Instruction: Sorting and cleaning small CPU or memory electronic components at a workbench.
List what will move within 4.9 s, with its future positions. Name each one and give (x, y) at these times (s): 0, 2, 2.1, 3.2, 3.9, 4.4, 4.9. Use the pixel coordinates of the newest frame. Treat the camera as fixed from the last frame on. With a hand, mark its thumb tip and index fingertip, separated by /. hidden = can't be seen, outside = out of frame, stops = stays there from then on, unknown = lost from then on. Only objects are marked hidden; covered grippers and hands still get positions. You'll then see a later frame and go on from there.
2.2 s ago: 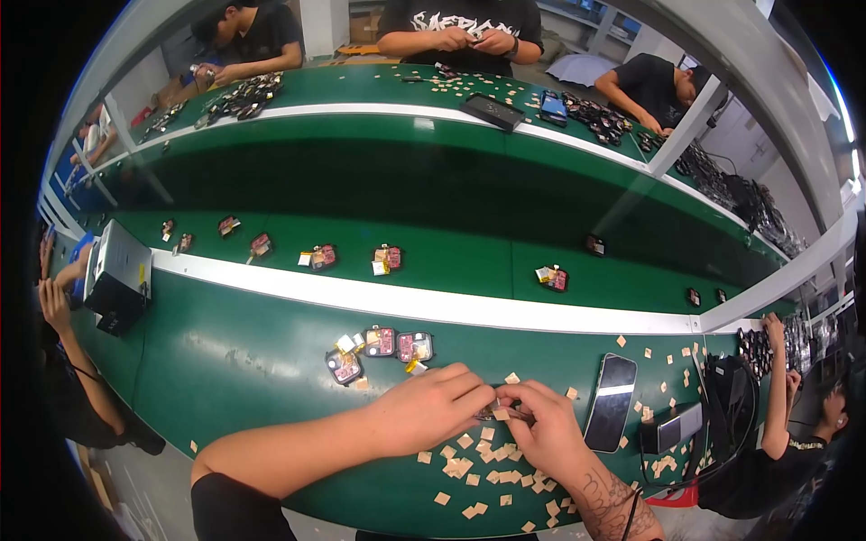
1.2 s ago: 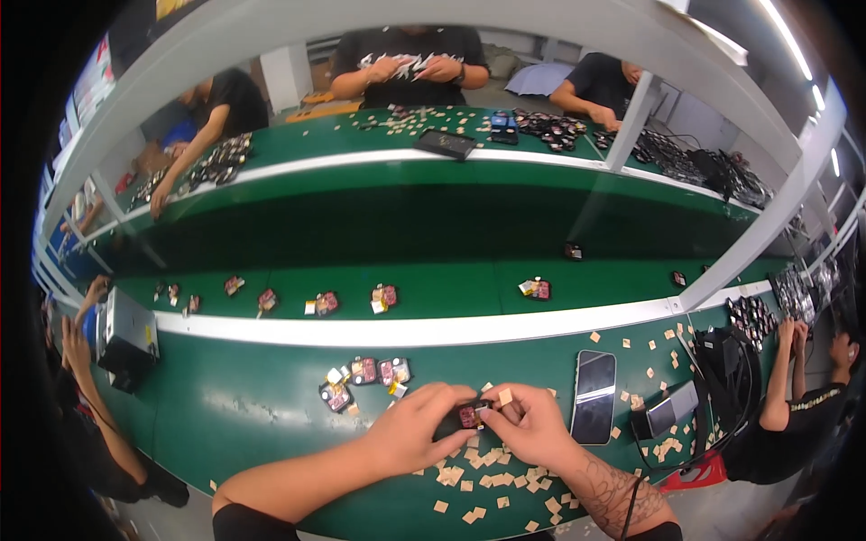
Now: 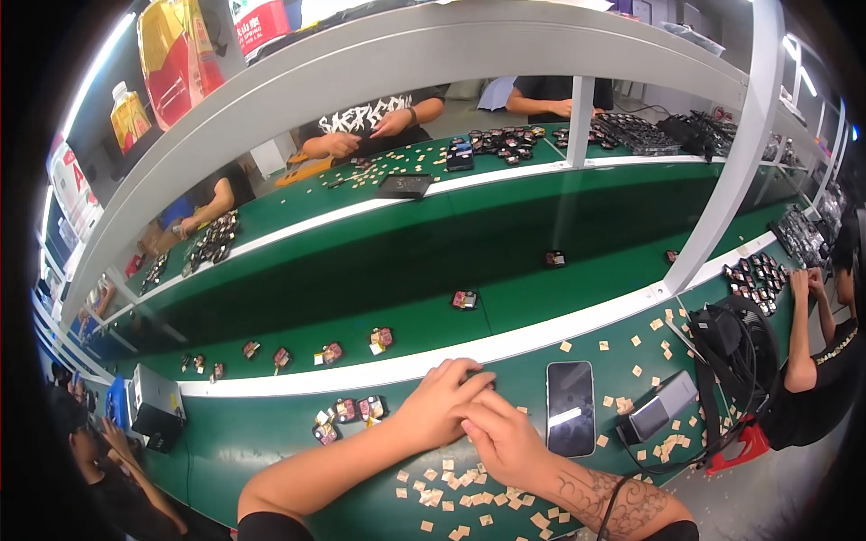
black module with red circuit board: hidden (444, 423) (443, 423) (426, 432) (412, 421) (468, 321) (450, 281)
left hand: (479, 411)/(490, 375) (453, 449)/(458, 435) (452, 449)/(458, 435) (460, 450)/(459, 424) (457, 444)/(456, 416) (457, 324)/(452, 318) (499, 329)/(502, 307)
right hand: (464, 425)/(452, 414) (485, 432)/(474, 418) (484, 434)/(473, 419) (475, 433)/(473, 426) (473, 422)/(471, 408) (479, 402)/(492, 372) (485, 396)/(487, 396)

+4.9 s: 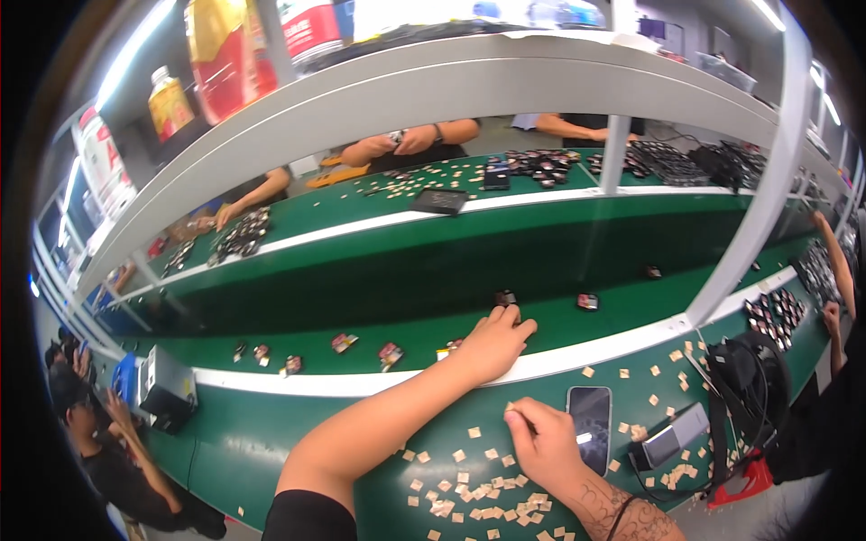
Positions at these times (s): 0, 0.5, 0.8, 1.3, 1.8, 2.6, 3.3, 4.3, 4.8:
black module with red circuit board: hidden hidden hidden hidden (323, 433) (356, 442) stops
black module with red circuit board: (344, 344) (344, 344) (326, 352) (301, 363) (321, 409) stops
black module with red circuit board: (292, 364) (292, 364) (292, 364) (292, 364) (292, 364) (287, 374) (295, 445) stops
black module with red circuit board: (395, 415) (395, 415) (395, 415) (395, 415) (395, 415) (395, 415) (441, 447) (477, 455) (469, 457)
left hand: (526, 349)/(530, 328) (418, 354)/(427, 340) (352, 354)/(351, 338) (314, 368)/(309, 354) (330, 434)/(329, 402) (299, 381)/(288, 370) (442, 461)/(447, 429) (460, 477)/(476, 430) (458, 476)/(473, 435)
right hand: (509, 413)/(510, 413) (500, 422)/(502, 425) (500, 423)/(504, 426) (498, 425)/(502, 428) (497, 429)/(500, 432) (493, 436)/(496, 436) (499, 422)/(488, 418) (504, 480)/(491, 466) (493, 472)/(487, 463)

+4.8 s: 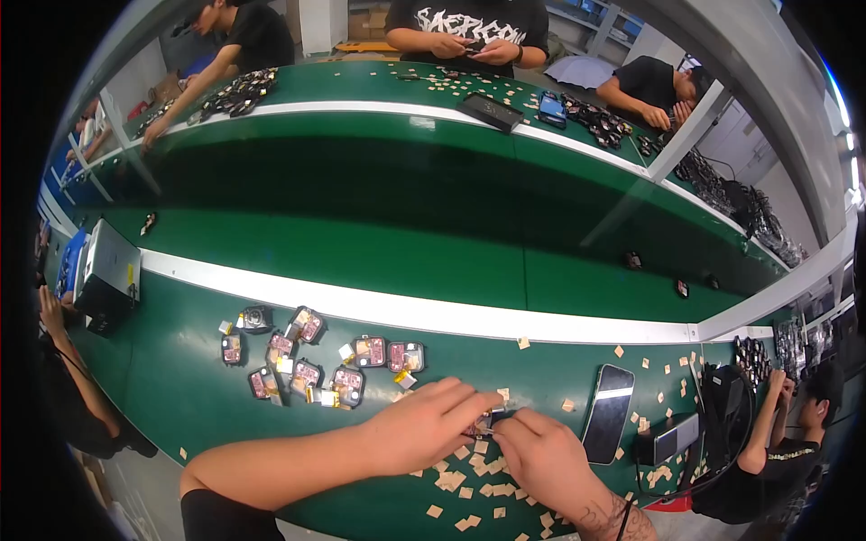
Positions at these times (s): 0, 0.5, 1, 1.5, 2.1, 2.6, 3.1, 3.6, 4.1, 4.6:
black module with red circuit board: (406, 356) (406, 356) (406, 356) (406, 356) (406, 356) (406, 356) (430, 367) (449, 376) (512, 425) (492, 418)
black module with red circuit board: (487, 423) (484, 428) (489, 427) (487, 424) (487, 428) (499, 430) (534, 283) (566, 283) stops
dark metal tweezers: hidden (522, 415) (523, 423) (531, 422) (514, 427) (514, 420) (542, 389) (524, 397) (506, 405) (522, 407)
left hand: (464, 442)/(500, 399) (469, 443)/(487, 411) (464, 443)/(480, 423) (459, 442)/(476, 426) (466, 439)/(478, 417) (479, 438)/(491, 413) (488, 274)/(487, 259) (401, 382)/(417, 339) (466, 427)/(497, 385) (472, 432)/(497, 395)
right hand: (505, 441)/(501, 431) (500, 419)/(500, 397) (504, 425)/(504, 412) (508, 426)/(505, 413) (494, 429)/(491, 413) (493, 421)/(496, 404) (524, 392)/(534, 367) (515, 401)/(507, 394) (518, 415)/(506, 400) (514, 419)/(513, 407)

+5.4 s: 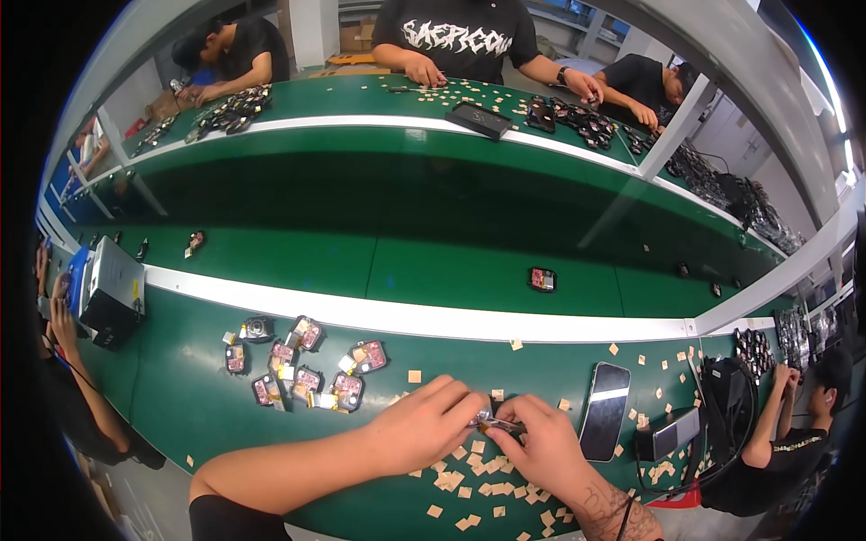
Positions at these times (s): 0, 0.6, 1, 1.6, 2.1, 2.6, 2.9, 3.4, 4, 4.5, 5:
black module with red circuit board: (368, 356) (368, 356) (368, 356) (368, 356) (368, 356) (368, 356) (368, 356) (469, 406) (479, 430) stops
black module with red circuit board: (480, 418) (480, 414) (483, 415) (482, 426) (487, 423) (454, 256) (470, 253) stops
dark metal tweezers: (505, 425) (524, 414) (507, 416) (513, 422) (508, 417) (532, 392) hidden hidden hidden (525, 423) (512, 422)
left hand: (467, 434)/(483, 402) (460, 443)/(481, 422) (461, 442)/(477, 423) (468, 439)/(480, 419) (468, 437)/(488, 410) (428, 256)/(429, 239) (393, 311)/(399, 267) (465, 437)/(488, 404) (465, 449)/(488, 416) (462, 450)/(463, 440) (466, 445)/(475, 430)
right hand: (491, 433)/(503, 418) (507, 421)/(508, 406) (499, 424)/(495, 405) (492, 426)/(491, 411) (490, 417)/(492, 396) (517, 392)/(519, 380) (521, 395)/(520, 393) (524, 398)/(512, 377) (509, 446)/(502, 438) (512, 434)/(507, 418) (498, 432)/(491, 415)

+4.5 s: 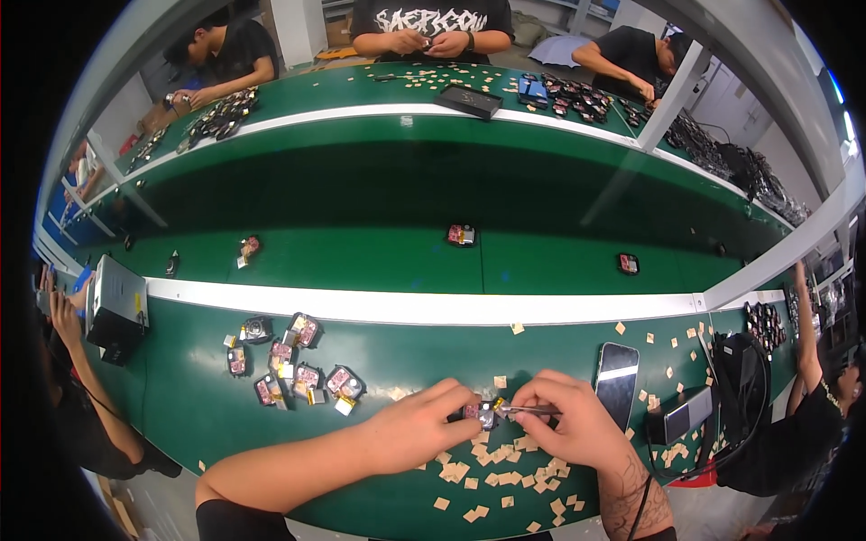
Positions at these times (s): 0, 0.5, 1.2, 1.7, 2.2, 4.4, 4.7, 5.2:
black module with red circuit board: (479, 414) (485, 412) (487, 410) (484, 416) (485, 400) (521, 264) stops
black module with red circuit board: (249, 248) (249, 248) (249, 248) (249, 248) (249, 248) (464, 414) (466, 419) (455, 419)
dark metal tweezers: (532, 410) (519, 410) (503, 412) (514, 415) (515, 405) (491, 413) (496, 414) (505, 415)
left hand: (468, 440)/(469, 430) (473, 435)/(481, 419) (471, 434)/(478, 415) (473, 433)/(482, 411) (476, 432)/(483, 411) (456, 427)/(475, 378) (469, 436)/(476, 393) (456, 434)/(467, 391)
right hand: (519, 422)/(513, 405) (505, 420)/(497, 403) (498, 421)/(494, 404) (493, 420)/(494, 405) (490, 412)/(485, 392) (501, 418)/(494, 405) (494, 430)/(492, 422) (492, 419)/(490, 398)

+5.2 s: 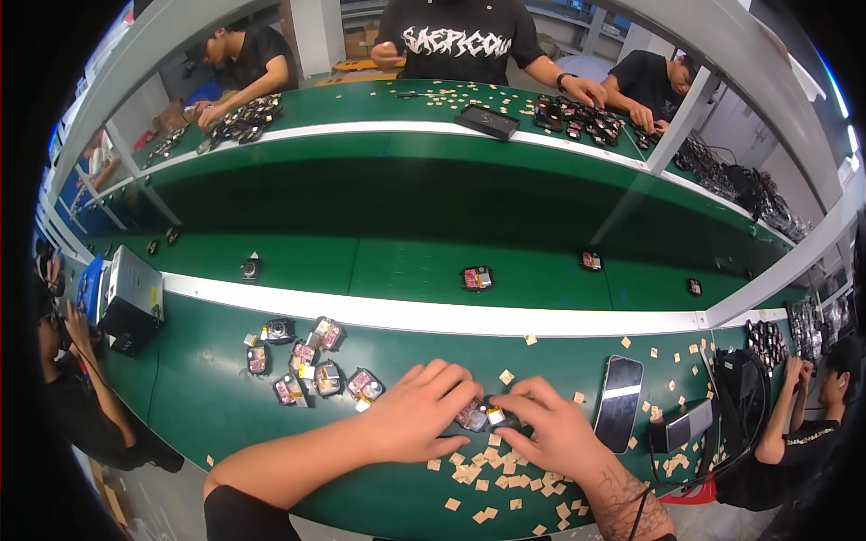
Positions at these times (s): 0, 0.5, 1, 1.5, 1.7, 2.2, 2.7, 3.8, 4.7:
black module with red circuit board: (474, 417) (484, 423) (486, 419) (482, 426) (479, 425) (493, 423) (438, 287) (452, 265) (452, 265)
black module with red circuit board: (252, 268) (252, 268) (252, 268) (252, 268) (252, 268) (252, 268) (252, 268) (578, 414) (523, 406)
dark metal tweezers: (514, 421) (523, 420) (496, 421) (510, 428) (508, 427) (512, 418) hidden hidden (549, 396)
left hand: (467, 439)/(479, 397) (468, 442)/(474, 424) (470, 439)/(472, 423) (475, 442)/(476, 418) (477, 442)/(477, 417) (476, 441)/(485, 411) (430, 282)/(426, 271) (491, 418)/(514, 379) (500, 424)/(509, 387)
right hand: (502, 424)/(501, 404) (504, 426)/(498, 411) (497, 430)/(490, 412) (493, 427)/(492, 412) (492, 427)/(490, 415) (491, 422)/(493, 402) (529, 392)/(530, 372) (530, 398)/(521, 380) (533, 405)/(534, 390)

